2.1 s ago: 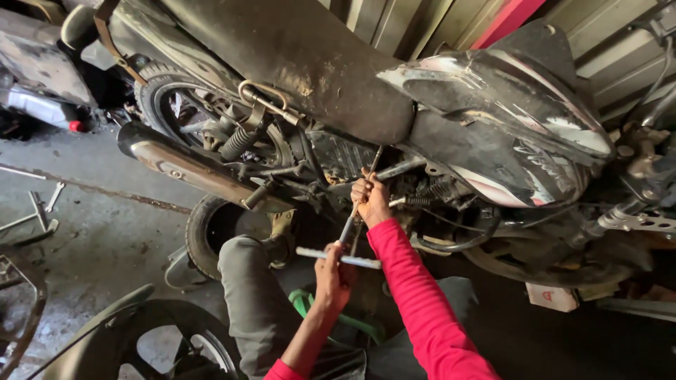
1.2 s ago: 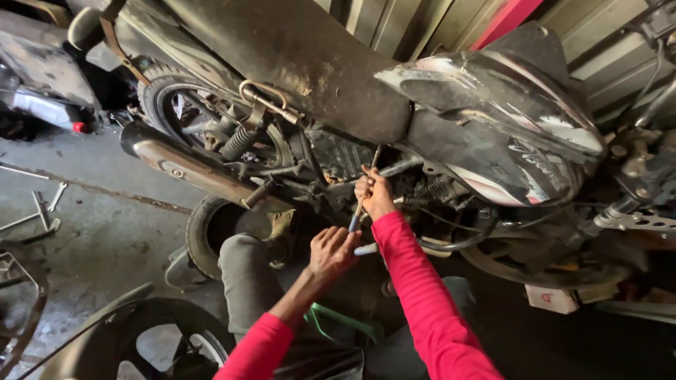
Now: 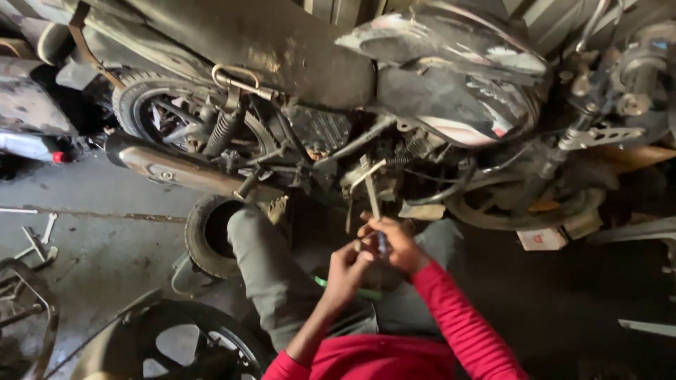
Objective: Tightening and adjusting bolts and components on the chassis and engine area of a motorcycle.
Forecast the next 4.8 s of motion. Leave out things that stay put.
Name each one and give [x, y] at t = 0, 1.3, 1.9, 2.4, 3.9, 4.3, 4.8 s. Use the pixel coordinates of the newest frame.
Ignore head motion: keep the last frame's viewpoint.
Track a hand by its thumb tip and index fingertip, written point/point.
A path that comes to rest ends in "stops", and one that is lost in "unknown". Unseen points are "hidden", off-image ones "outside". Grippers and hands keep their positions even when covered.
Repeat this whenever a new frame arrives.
T-handle socket wrench with blue tape: [376, 211] [295, 215] [351, 175] [311, 188] [302, 205] [288, 202] [285, 204]
green plastic stool: [354, 290] [354, 290] [324, 347] [345, 344] [315, 313] stops
small metal bolt: hidden hidden hidden hidden [325, 244] [316, 240] [312, 239]
left hand: [375, 253]/[372, 250] [309, 231]/[333, 218] [268, 354]/[266, 367] [287, 351]/[288, 353] outside outside outside
right hand: [374, 219]/[364, 216] [337, 257]/[337, 250] [366, 230]/[368, 228] [334, 219]/[333, 217] [330, 240]/[328, 240] [317, 235]/[316, 235] [314, 234]/[312, 234]

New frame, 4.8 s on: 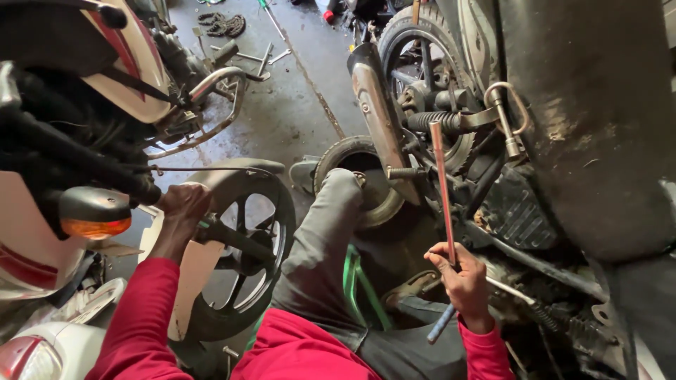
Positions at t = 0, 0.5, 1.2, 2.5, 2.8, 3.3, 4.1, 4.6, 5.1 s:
T-handle socket wrench with blue tape: [445, 206] [445, 199] [516, 219] [519, 284] [505, 285] [461, 300] [459, 298] [460, 289] [483, 266]
small metal bolt: [427, 255] [426, 251] [455, 262] [462, 285] [462, 220] [470, 209] [478, 215] [490, 210] [548, 199]
left hand: [200, 197]/[198, 201] [196, 189]/[193, 195] [233, 185]/[235, 180] [458, 279]/[460, 279] [454, 220]/[463, 216] [459, 204]/[467, 202] [469, 213]/[481, 214] [480, 212]/[494, 205] [441, 227]/[451, 227]
right hand: [433, 255]/[432, 253] [431, 252]/[433, 249] [455, 262]/[461, 261] [473, 289]/[464, 290] [484, 324]/[461, 311] [449, 354]/[435, 358] [442, 349]/[427, 352] [438, 339]/[422, 341] [449, 295]/[431, 296]

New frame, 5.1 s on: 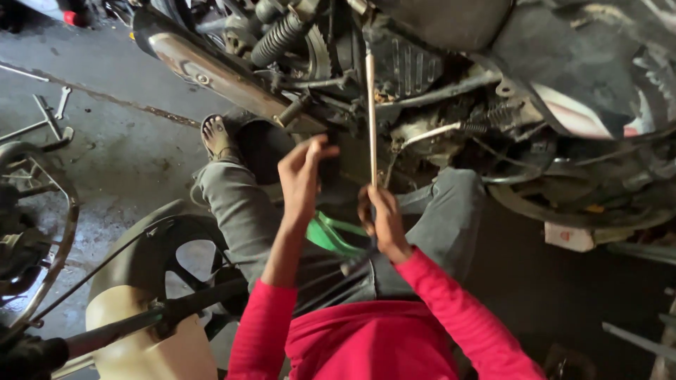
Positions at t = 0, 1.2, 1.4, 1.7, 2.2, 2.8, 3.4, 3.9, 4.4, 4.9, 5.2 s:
T-handle socket wrench with blue tape: [373, 142] [342, 126] [338, 124] [335, 118] [339, 115] [341, 112] [336, 119] [346, 144] [342, 146] [338, 140] [335, 140]
left hand: [315, 142]/[324, 135] [316, 168]/[311, 158] [314, 167]/[306, 155] [309, 161]/[303, 149] [312, 150]/[306, 137] [311, 140]/[305, 124] [324, 140]/[317, 123] [342, 146]/[343, 146] [324, 159]/[339, 156] [319, 154]/[332, 150] [317, 153]/[331, 149]
right hand: [371, 187]/[360, 200] [345, 125]/[335, 133] [341, 123]/[332, 130] [339, 119]/[328, 126] [342, 118]/[332, 124] [342, 113]/[332, 118] [343, 109]/[335, 114] [350, 124]/[337, 137] [406, 123]/[397, 119] [394, 119]/[390, 111] [393, 124]/[396, 122]

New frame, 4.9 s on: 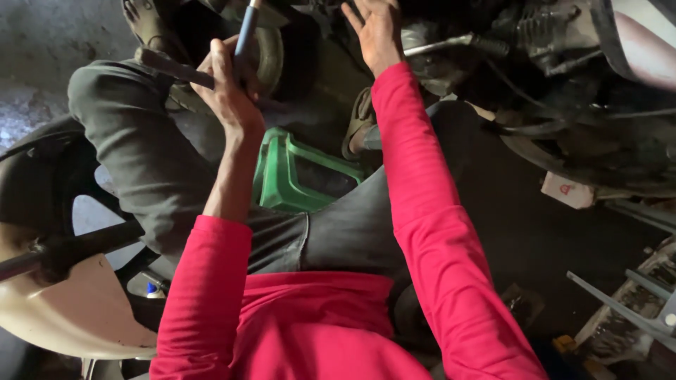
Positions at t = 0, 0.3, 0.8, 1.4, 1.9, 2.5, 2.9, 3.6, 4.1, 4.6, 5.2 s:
T-handle socket wrench with blue tape: [249, 19] [244, 19] [247, 9] outside [229, 8] outside outside outside outside outside outside
left hand: [212, 43]/[243, 37] [209, 41]/[241, 36] [209, 39]/[242, 39] [200, 30]/[235, 32] [181, 18]/[222, 26] [188, 9]/[216, 20] [244, 38]/[232, 12] [239, 102]/[226, 99] [180, 23]/[173, 28] [168, 111]/[166, 91] [214, 57]/[182, 45]
right hand: outside [368, 3]/outside outside outside outside outside outside outside outside outside outside

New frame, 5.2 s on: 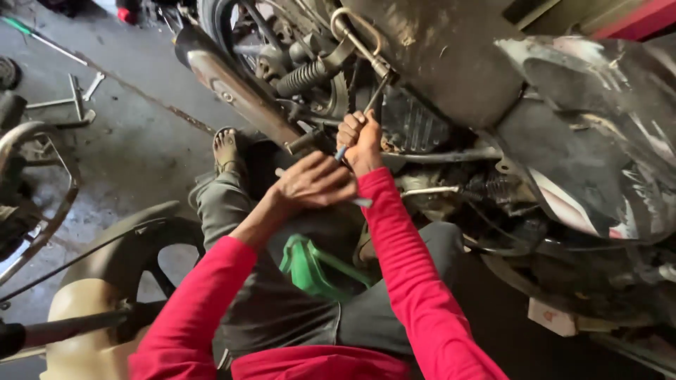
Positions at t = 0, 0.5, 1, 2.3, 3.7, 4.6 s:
T-handle socket wrench with blue tape: [357, 129] [349, 129] [350, 131] [333, 133] [346, 135] [345, 136]
left hand: [336, 164]/[325, 156] [311, 172]/[301, 179] [319, 207]/[302, 185] [297, 195]/[314, 177] [308, 183]/[309, 159] [298, 185]/[311, 165]
right hand: [371, 100]/[362, 119] [369, 102]/[359, 120] [370, 95]/[366, 113] [366, 83]/[360, 99] [369, 92]/[371, 102] [373, 94]/[376, 107]

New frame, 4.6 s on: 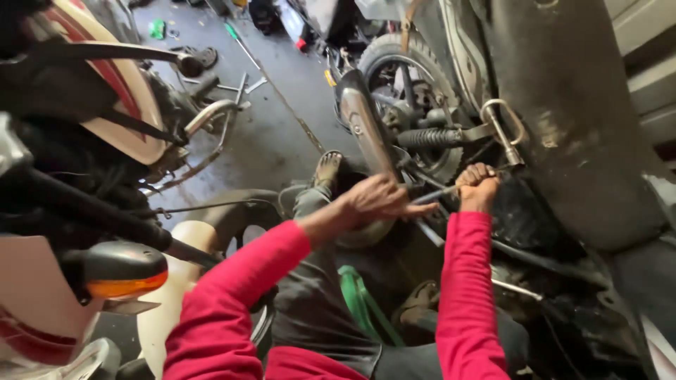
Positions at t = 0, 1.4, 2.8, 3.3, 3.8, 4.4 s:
left hand: [406, 210]/[429, 198] [422, 223]/[433, 188] [413, 205]/[433, 192] [413, 226]/[391, 203] [405, 200]/[407, 175] [421, 201]/[414, 208]
right hand: [492, 163]/[490, 175] [505, 146]/[501, 159] [501, 153]/[492, 163] [489, 158]/[482, 165] [488, 158]/[481, 159] [489, 159]/[487, 167]

